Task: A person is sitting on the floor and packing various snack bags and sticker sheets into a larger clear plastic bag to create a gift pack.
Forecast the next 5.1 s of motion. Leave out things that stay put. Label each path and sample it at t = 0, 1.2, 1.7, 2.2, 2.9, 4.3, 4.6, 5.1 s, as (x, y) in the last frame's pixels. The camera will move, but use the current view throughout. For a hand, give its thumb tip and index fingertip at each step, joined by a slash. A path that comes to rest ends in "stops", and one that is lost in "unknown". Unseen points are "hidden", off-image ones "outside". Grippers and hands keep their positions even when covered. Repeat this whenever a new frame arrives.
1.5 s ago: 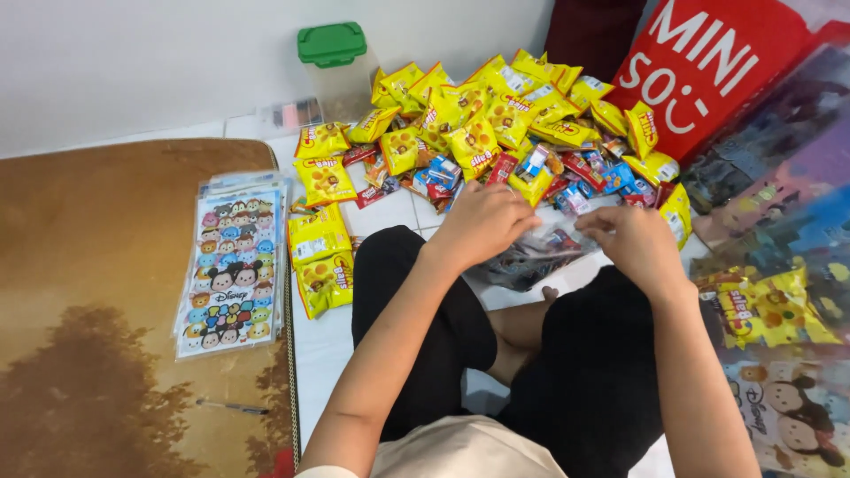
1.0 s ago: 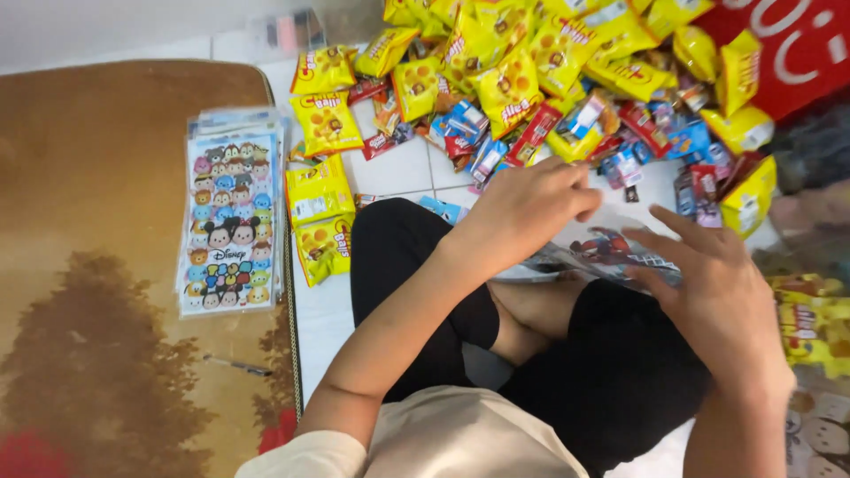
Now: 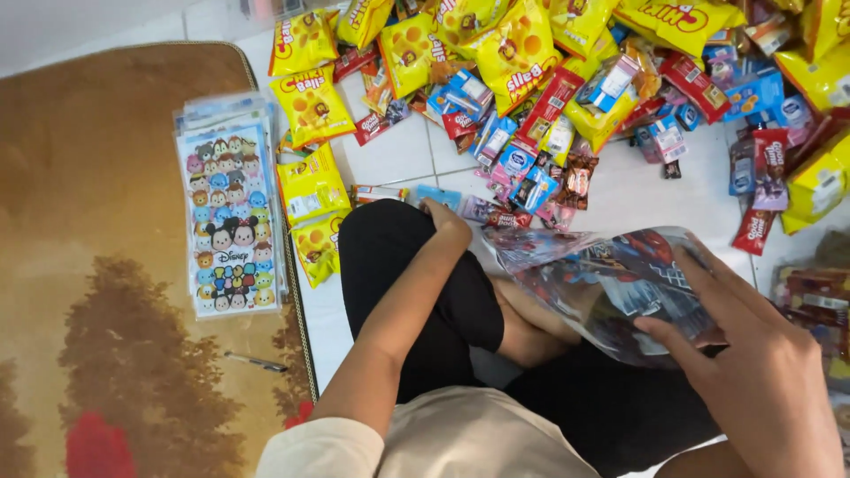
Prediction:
Spider-Man plastic gift bag: (611, 289) hidden hidden (615, 268) (576, 294) (552, 212) (557, 196) outside
yellow Chiki Balls snack bag: (319, 248) (319, 248) (330, 250) (323, 270) (710, 367) (568, 223) (565, 222) (813, 181)
left hand: (456, 237)/(440, 231) (342, 218)/(306, 204) (345, 223)/(320, 206) (337, 267)/(321, 236) (605, 309)/(553, 260) (506, 247)/(498, 225) (515, 233)/(510, 206) (487, 184)/(493, 173)

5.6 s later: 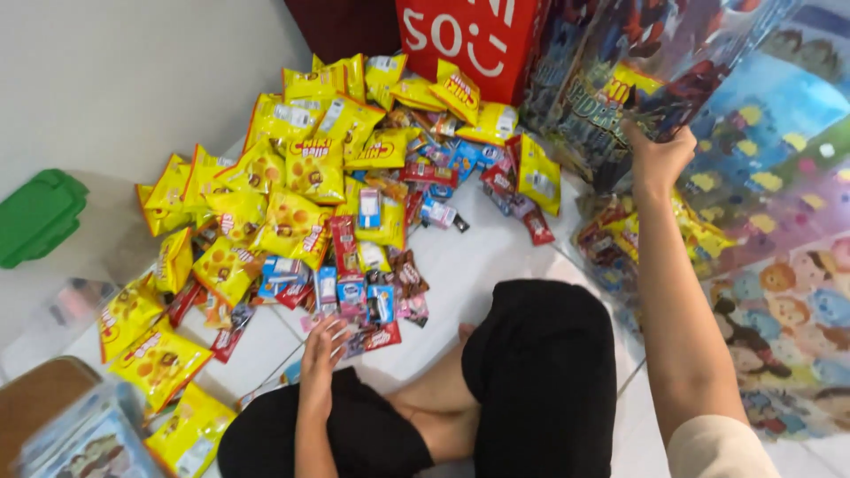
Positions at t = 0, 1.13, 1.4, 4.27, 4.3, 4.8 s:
Spider-Man plastic gift bag: (651, 73) (633, 84) (654, 84) hidden hidden hidden
yellow Chiki Balls snack bag: (628, 86) (609, 113) (634, 109) hidden hidden hidden
Disney Tsum Tsum gift bag: (86, 451) hidden hidden outside outside outside
left hand: (325, 331)/(333, 316) (335, 316)/(346, 308) (337, 319)/(347, 312) outside outside outside
right hand: (624, 119)/(645, 121) (595, 135)/(610, 134) (622, 133)/(638, 141) unknown

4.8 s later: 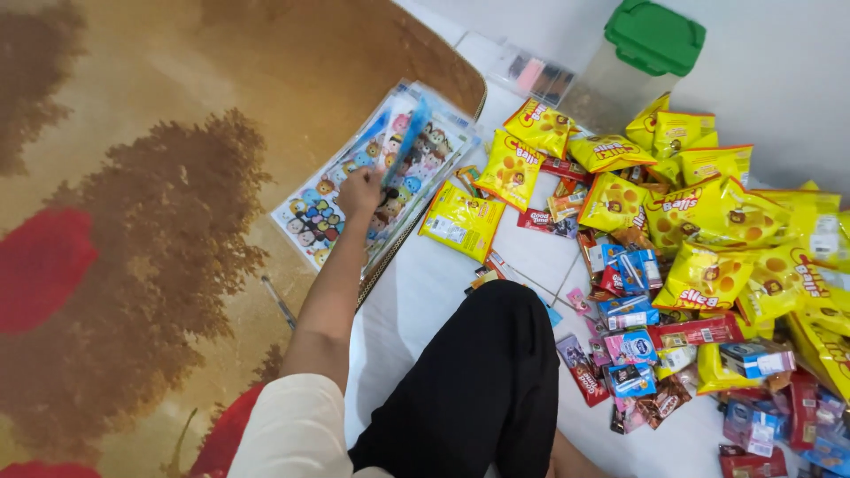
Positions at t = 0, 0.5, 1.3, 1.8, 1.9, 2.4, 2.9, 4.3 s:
Disney Tsum Tsum gift bag: (361, 179) (377, 175) (660, 385) (659, 393) (665, 423) (685, 437) (682, 389) (684, 397)
left hand: (385, 165)/(377, 186) (397, 164)/(396, 167) (635, 373)/(642, 376) (668, 369)/(652, 367) (664, 394)/(649, 389) (630, 431)/(627, 437) (608, 378)/(618, 375) (627, 403)/(628, 404)

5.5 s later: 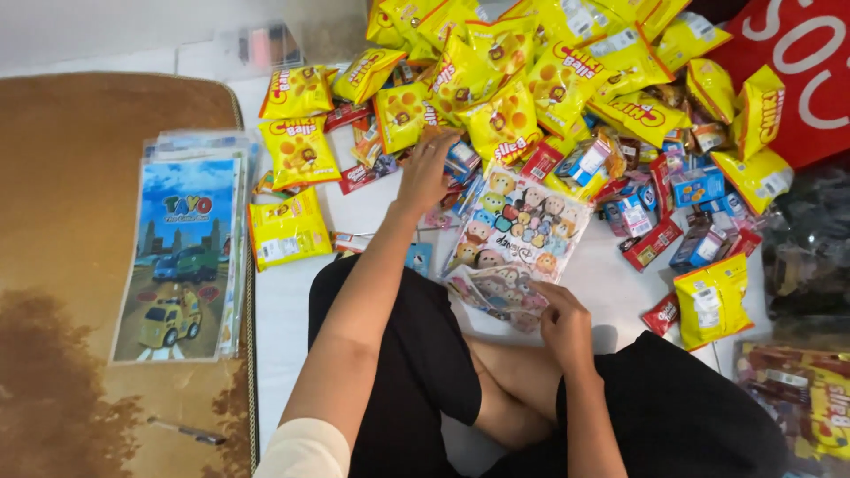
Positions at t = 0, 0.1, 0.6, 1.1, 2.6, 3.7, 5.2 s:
Disney Tsum Tsum gift bag: (518, 242) (518, 239) (522, 242) (533, 244) (523, 245) (520, 243) (556, 249)
small blue milk carton: (461, 159) (463, 161) (454, 173) hidden (484, 298) hidden (518, 310)
left hand: (448, 179)/(459, 139) (449, 179)/(463, 137) (469, 186)/(448, 161) (490, 302)/(511, 285) (460, 220)/(457, 218) (510, 310)/(504, 310) (518, 296)/(528, 294)
right hand: (552, 308)/(529, 285) (552, 307)/(529, 284) (555, 311)/(530, 283) (554, 316)/(544, 284) (550, 316)/(540, 287) (553, 311)/(540, 284) (597, 266)/(593, 258)

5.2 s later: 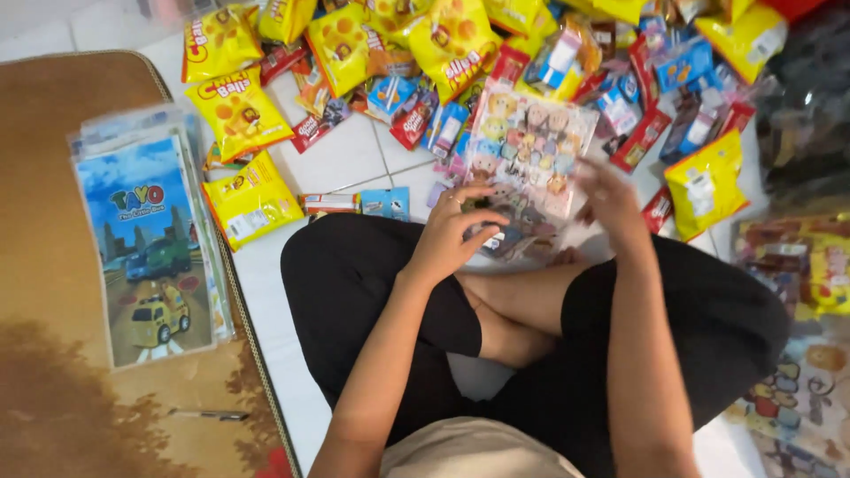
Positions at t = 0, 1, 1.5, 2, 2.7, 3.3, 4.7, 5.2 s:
small orange snack packet: (392, 61) (392, 61) (392, 61) (392, 61) (392, 61) (396, 84) hidden (512, 247)
left hand: (495, 225)/(505, 221) (484, 221)/(495, 215) (482, 226)/(493, 219) (450, 166)/(440, 146) (419, 137)/(401, 127) (375, 89)/(379, 75) (501, 225)/(505, 242) (402, 181)/(413, 167)
right hand: (576, 176)/(572, 169) (569, 186)/(569, 170) (521, 247)/(511, 244) (551, 219)/(543, 213) (551, 219)/(541, 210) (549, 230)/(538, 222) (555, 248)/(542, 226) (547, 249)/(537, 229)

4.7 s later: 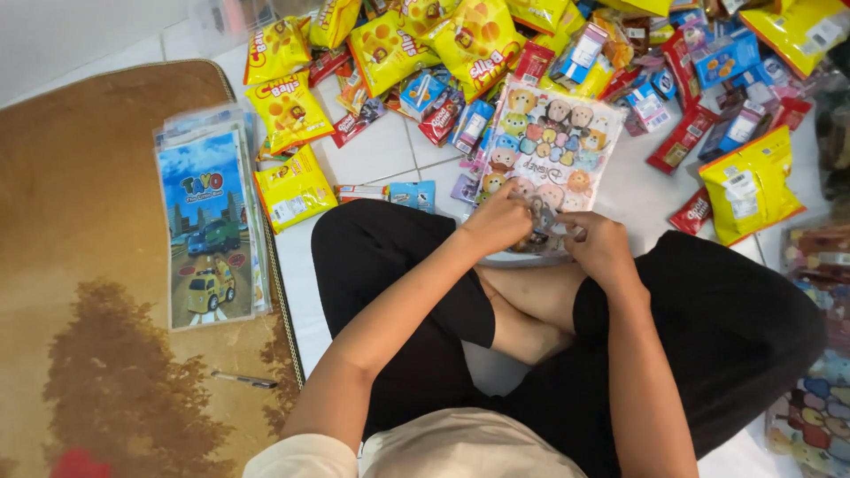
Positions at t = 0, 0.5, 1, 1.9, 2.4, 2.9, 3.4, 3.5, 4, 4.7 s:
Disney Tsum Tsum gift bag: (547, 159) (535, 164) (527, 161) (540, 161) (542, 163) (532, 163) (517, 160) (515, 159) (518, 162) (537, 160)
small purple candy packet: (466, 189) (466, 189) (459, 189) (537, 219) hidden hidden hidden hidden hidden hidden
red Good Time cookie packet: (357, 121) (357, 121) (357, 121) (357, 121) (357, 121) (357, 121) (357, 121) (357, 121) (336, 147) (339, 154)
left hand: (519, 216)/(522, 233) (431, 175)/(443, 163) (466, 193)/(463, 179) (543, 220)/(533, 206) (534, 244)/(529, 229) (510, 214)/(501, 187) (396, 119)/(395, 102) (392, 119)/(397, 98) (390, 146)/(376, 142) (530, 257)/(534, 235)
right hand: (572, 239)/(560, 217) (561, 239)/(553, 219) (558, 238)/(547, 218) (563, 241)/(551, 213) (562, 241)/(548, 214) (559, 243)/(546, 217) (545, 239)/(533, 219) (547, 235)/(532, 217) (549, 231)/(536, 214) (560, 241)/(552, 216)

